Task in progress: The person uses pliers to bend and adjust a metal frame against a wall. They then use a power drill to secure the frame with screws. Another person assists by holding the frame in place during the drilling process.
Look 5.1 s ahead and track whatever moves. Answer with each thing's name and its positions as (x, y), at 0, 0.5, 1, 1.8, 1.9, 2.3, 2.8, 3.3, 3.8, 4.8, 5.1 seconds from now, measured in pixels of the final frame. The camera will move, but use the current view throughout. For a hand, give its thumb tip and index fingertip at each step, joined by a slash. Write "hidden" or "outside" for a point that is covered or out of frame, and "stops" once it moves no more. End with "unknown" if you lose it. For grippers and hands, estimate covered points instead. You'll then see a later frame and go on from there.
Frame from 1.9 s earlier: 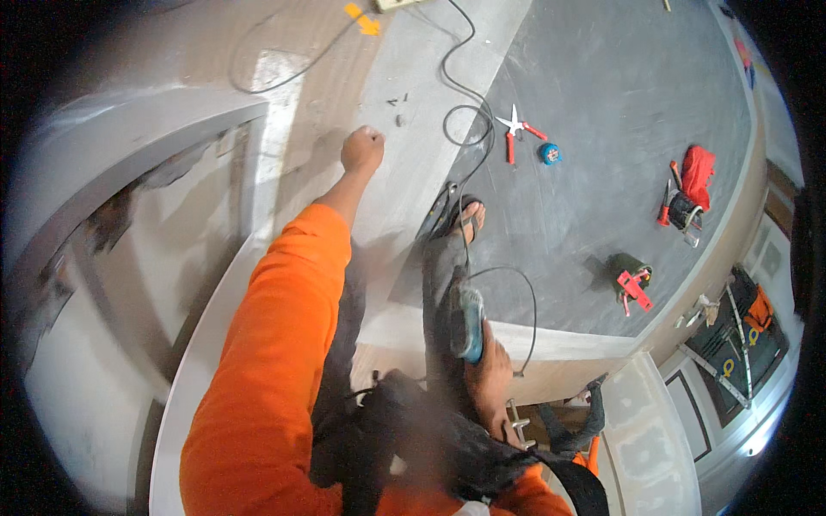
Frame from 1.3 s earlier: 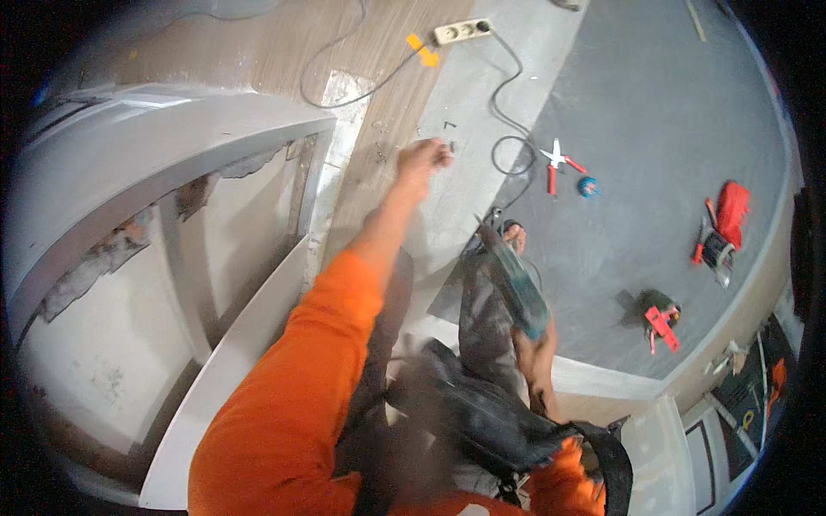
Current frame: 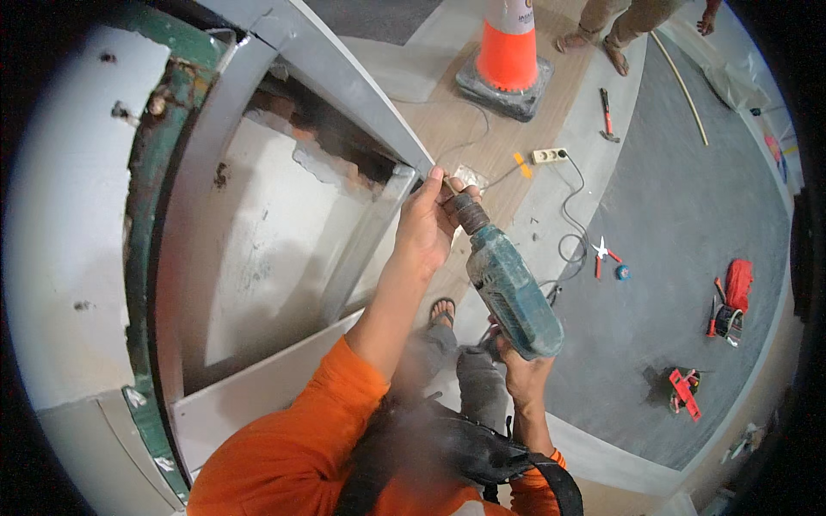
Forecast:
teal corded power drill: (511, 289) (539, 244) (513, 282) (346, 284) (330, 278) (353, 294) (296, 275) (245, 295) (306, 255) (514, 349) (577, 312)
small dark screw: (443, 177) (432, 186) (402, 212) (289, 227) (279, 228) (247, 234) (236, 212) hidden hidden hidden hidden
left hand: (435, 167)/(449, 177) (468, 116)/(444, 105) (403, 74)/(392, 67) (464, 69)/(472, 60) (456, 64)/(480, 67) (417, 58)/(447, 62) (453, 26)/(468, 33) (435, 4)/(460, 12) outside/(474, 0) (445, 195)/(439, 178) (433, 268)/(438, 260)
right hand: (498, 338)/(517, 309) (517, 308)/(517, 268) (491, 323)/(500, 271) (383, 286)/(379, 312) (377, 281)/(359, 307) (393, 319)/(399, 326) (355, 316)/(330, 312) (269, 324)/(246, 325) (361, 279)/(303, 289) (494, 361)/(521, 340) (550, 346)/(578, 316)

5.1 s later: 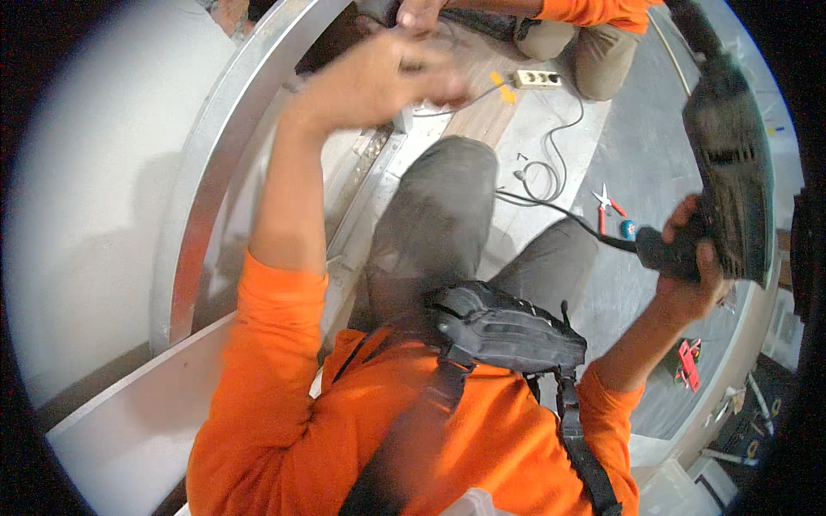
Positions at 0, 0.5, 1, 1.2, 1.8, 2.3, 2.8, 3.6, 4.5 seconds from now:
teal corded power drill: (729, 174) (698, 210) (650, 222) (649, 209) (693, 158) (685, 65) outside hidden hidden
left hand: (459, 94)/(457, 97) (431, 170)/(434, 170) (473, 169)/(473, 165) (464, 157)/(461, 155) unknown
right hand: (702, 245)/(713, 194) (686, 263)/(684, 233) (644, 268)/(644, 243) (645, 265)/(639, 230) (682, 271)/(664, 179) (659, 189)/(660, 99) (605, 59)/(657, 16) unknown

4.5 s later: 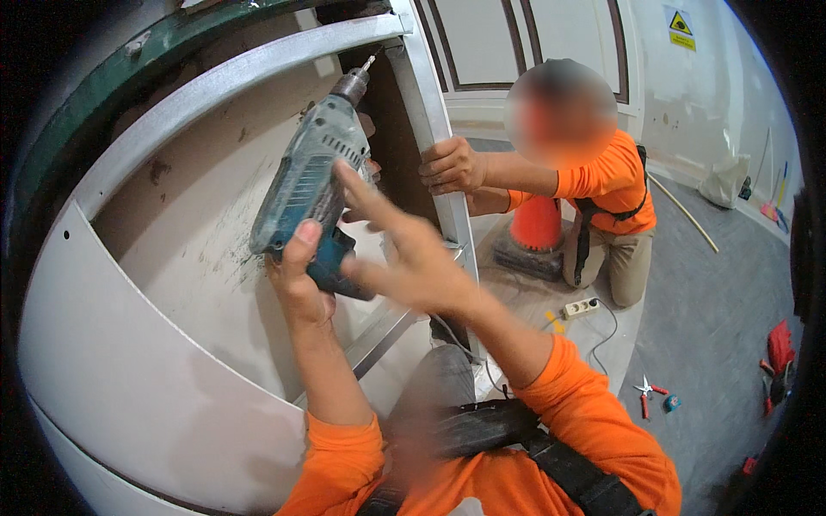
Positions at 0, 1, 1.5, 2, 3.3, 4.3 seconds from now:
teal corded power drill: (314, 181) (316, 158) (313, 153) (308, 154) (313, 138) (401, 308)
left hand: (309, 229)/(307, 189) (310, 189)/(319, 170) (308, 175)/(316, 166) (301, 167)/(313, 163) (298, 140)/(320, 143) (369, 336)/(391, 326)
right hand: (346, 261)/(353, 168) (405, 101)/(436, 83) (406, 103)/(437, 83) (408, 104)/(439, 85) (402, 103)/(435, 86) (593, 426)/(595, 425)

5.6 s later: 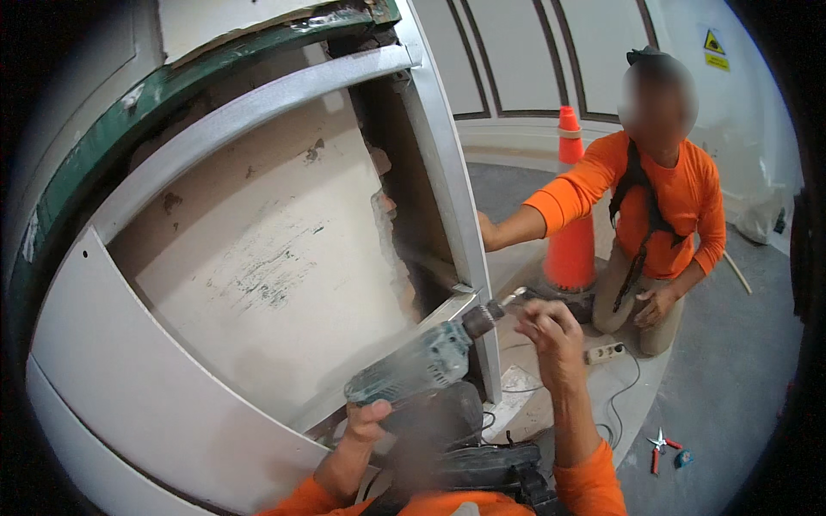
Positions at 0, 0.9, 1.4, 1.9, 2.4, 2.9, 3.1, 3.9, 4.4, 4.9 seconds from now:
teal corded power drill: (413, 364) (338, 368) (333, 366) (333, 365) (331, 358) (310, 342) (303, 340) (292, 328) (296, 204) (299, 188)
small dark screw: hidden (403, 256) hidden hidden hidden (385, 180) (374, 181) (357, 160) (399, 81) (407, 79)
left hand: (380, 404)/(395, 368) (319, 414)/(338, 373) (314, 414)/(333, 370) (315, 407)/(331, 371) (309, 407)/(332, 365) (292, 402)/(308, 343) (288, 396)/(303, 340) (276, 383)/(298, 336) (277, 223)/(300, 212) (278, 204)/(303, 194)
right hand: (543, 317)/(538, 311) (413, 246)/(407, 242) (411, 85)/(457, 83) (415, 83)/(456, 83) (440, 169)/(441, 146) (400, 175)/(390, 175) (391, 167)/(379, 168) (362, 162)/(350, 169) (406, 80)/(397, 78) (409, 86)/(399, 85)

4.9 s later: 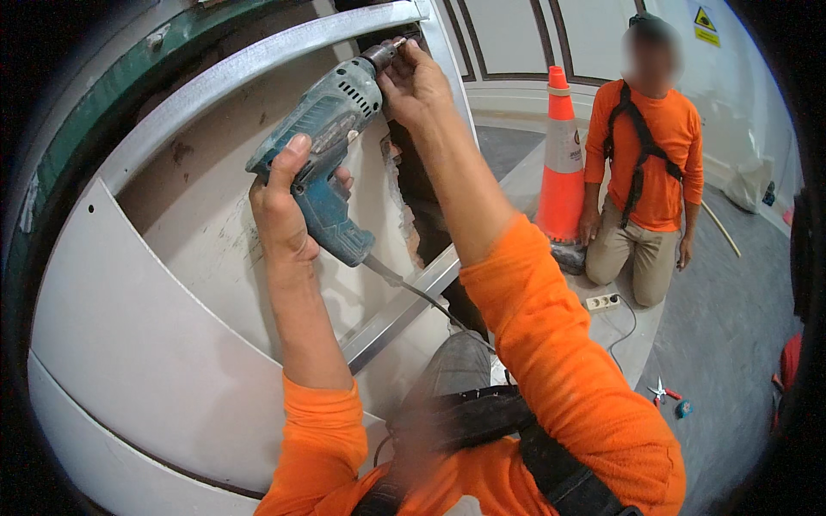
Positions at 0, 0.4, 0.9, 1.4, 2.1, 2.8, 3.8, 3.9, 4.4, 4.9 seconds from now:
teal corded power drill: (318, 129) (312, 126) (303, 111) (290, 130) (411, 284) (325, 331) (302, 253) (293, 249) (285, 242) (275, 167)
small dark screw: hidden hidden hidden hidden hidden hidden (444, 112) (434, 106) (404, 97) (384, 42)
left hand: (301, 141)/(318, 138) (302, 128)/(318, 137) (292, 108)/(312, 122) (275, 140)/(293, 136) (355, 310)/(389, 285) (290, 389)/(331, 357) (261, 329)/(293, 287) (253, 325)/(286, 285) (253, 317)/(276, 277) (247, 224)/(271, 203)
right hand: (409, 45)/(399, 44) (421, 107)/(441, 89) (424, 102)/(449, 87) (421, 107)/(444, 94) (448, 253)/(439, 253) (526, 377)/(526, 377) (465, 111)/(446, 105) (455, 101)/(437, 99) (411, 83)/(398, 95) (378, 46)/(368, 49)

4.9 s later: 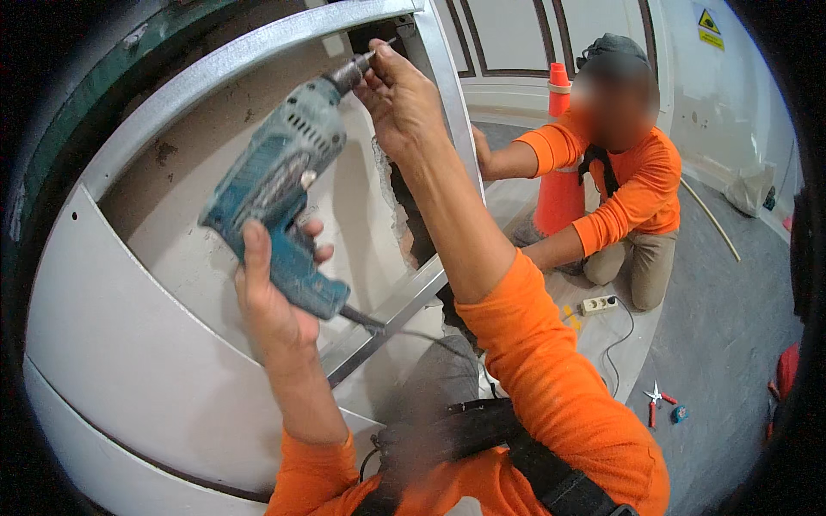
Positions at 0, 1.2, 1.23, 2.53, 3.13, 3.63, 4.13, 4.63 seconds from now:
teal corded power drill: (275, 168) (275, 97) (271, 95) (269, 97) (269, 99) (273, 95) (282, 89) (283, 83)
small dark screw: (388, 43) (394, 29) (395, 28) (394, 31) (395, 30) (396, 28) (401, 28) hidden
left hand: (246, 224)/(271, 202) (259, 123)/(282, 132) (256, 122)/(279, 131) (279, 141)/(280, 126) (279, 139)/(281, 126) (279, 136)/(281, 118) (290, 129)/(292, 115) (293, 122)/(294, 112)
right hand: (382, 47)/(373, 49) (421, 103)/(458, 78) (418, 108)/(454, 83) (420, 112)/(450, 99) stops

